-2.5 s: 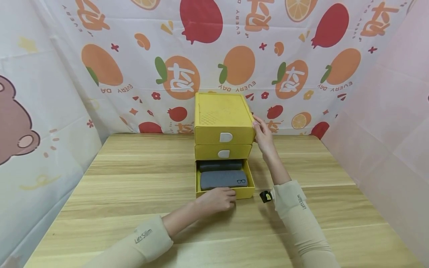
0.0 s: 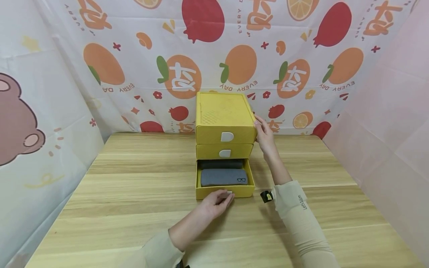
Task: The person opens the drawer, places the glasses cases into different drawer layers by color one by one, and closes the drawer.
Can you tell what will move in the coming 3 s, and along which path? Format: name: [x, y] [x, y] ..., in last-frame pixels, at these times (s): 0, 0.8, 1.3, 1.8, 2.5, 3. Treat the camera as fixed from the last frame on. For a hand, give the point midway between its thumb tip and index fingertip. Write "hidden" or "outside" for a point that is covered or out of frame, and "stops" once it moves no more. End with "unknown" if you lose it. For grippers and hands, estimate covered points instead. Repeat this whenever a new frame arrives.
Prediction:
yellow plastic drawer: [225, 187] [225, 184] [224, 177] [223, 170] [223, 166] [222, 164]
left hand: [216, 190] [214, 186] [213, 180] [214, 171] [212, 165] [211, 163]

